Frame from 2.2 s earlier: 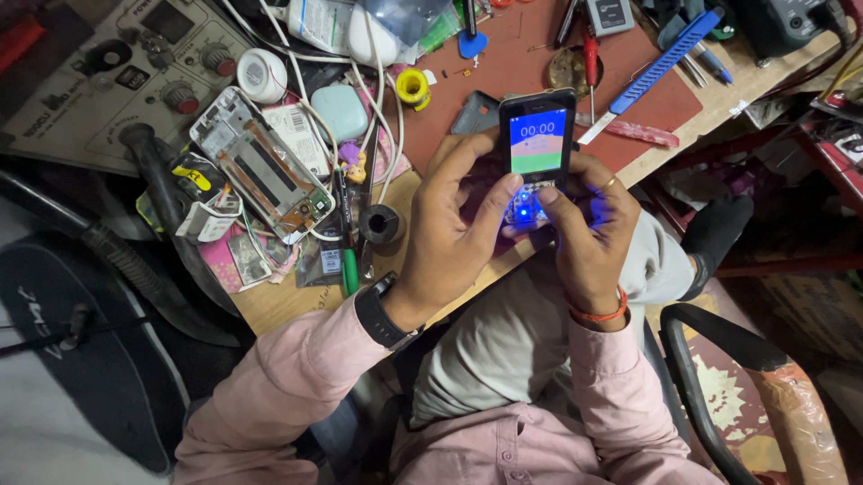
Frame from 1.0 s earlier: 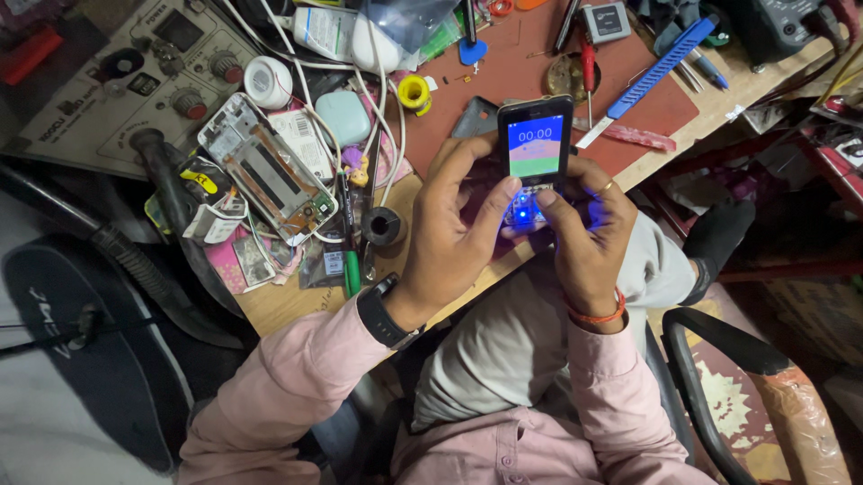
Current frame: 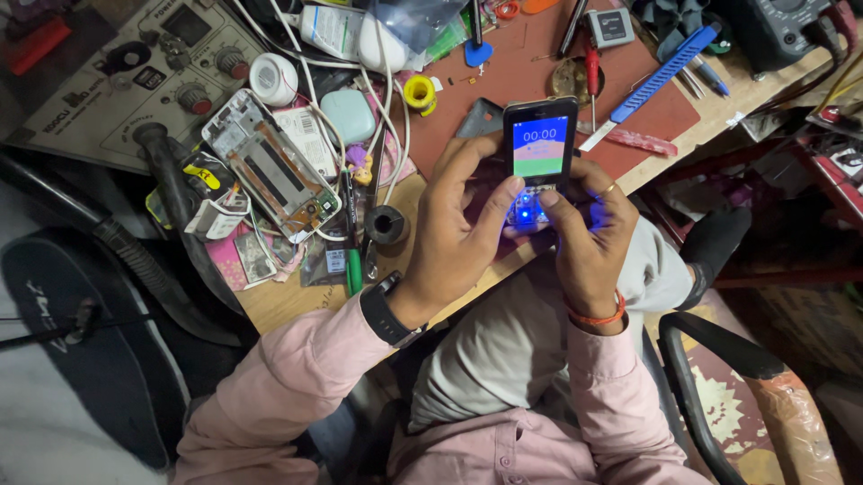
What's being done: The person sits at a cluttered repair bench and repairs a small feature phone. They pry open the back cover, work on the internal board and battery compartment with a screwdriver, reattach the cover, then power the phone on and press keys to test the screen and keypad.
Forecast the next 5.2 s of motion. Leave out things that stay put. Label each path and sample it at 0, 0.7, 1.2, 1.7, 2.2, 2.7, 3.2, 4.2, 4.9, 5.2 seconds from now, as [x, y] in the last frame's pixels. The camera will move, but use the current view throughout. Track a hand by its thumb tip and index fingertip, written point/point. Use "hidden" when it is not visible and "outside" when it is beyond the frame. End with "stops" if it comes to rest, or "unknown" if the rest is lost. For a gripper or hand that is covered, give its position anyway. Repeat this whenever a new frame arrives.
left hand: [517, 183]/[511, 144] [518, 184]/[515, 143] [523, 187]/[519, 148] [526, 187]/[519, 148] [526, 186]/[522, 149] [522, 185]/[518, 146] [525, 186]/[523, 151] stops
right hand: [550, 196]/[552, 169] [553, 202]/[554, 171] [534, 209]/[552, 169] [533, 208]/[551, 164] [534, 209]/[553, 163] [566, 202]/[549, 161] stops

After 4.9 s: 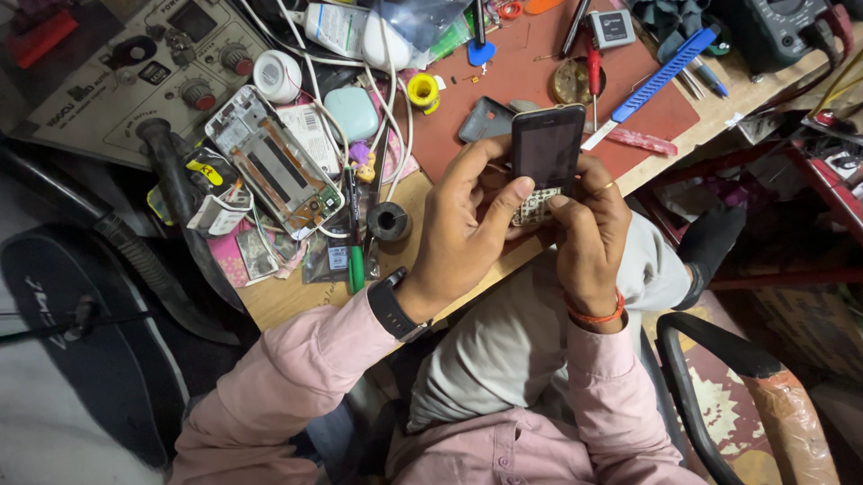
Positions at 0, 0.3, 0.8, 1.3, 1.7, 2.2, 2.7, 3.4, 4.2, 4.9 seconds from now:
black feature phone: [545, 168] [545, 168] [539, 166] [538, 164] [540, 156] [530, 111] [526, 109] [534, 175] [548, 172] [551, 166]
left hand: [529, 183]/[528, 150] [528, 182]/[526, 148] [523, 182]/[521, 146] [521, 182]/[520, 151] [522, 174]/[517, 140] [515, 135]/[510, 99] [510, 132]/[501, 87] [519, 197]/[511, 158] [527, 198]/[513, 160] [521, 203]/[514, 158]
right hand: [564, 198]/[557, 160] [563, 201]/[558, 161] [551, 205]/[549, 158] [525, 222]/[550, 157] [522, 214]/[547, 151] [536, 223]/[549, 102] [498, 191]/[534, 94] [511, 236]/[540, 161] [529, 217]/[551, 162] [536, 209]/[557, 164]

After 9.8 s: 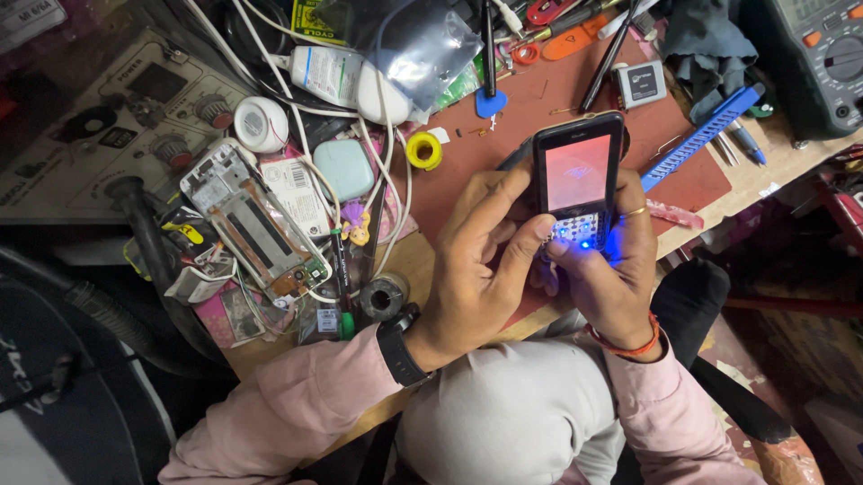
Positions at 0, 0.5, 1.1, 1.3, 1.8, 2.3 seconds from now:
right hand: [559, 239]/[582, 175] [559, 243]/[583, 188] [558, 241]/[582, 184] [558, 242]/[582, 183] [559, 243]/[585, 182] [582, 250]/[573, 185]

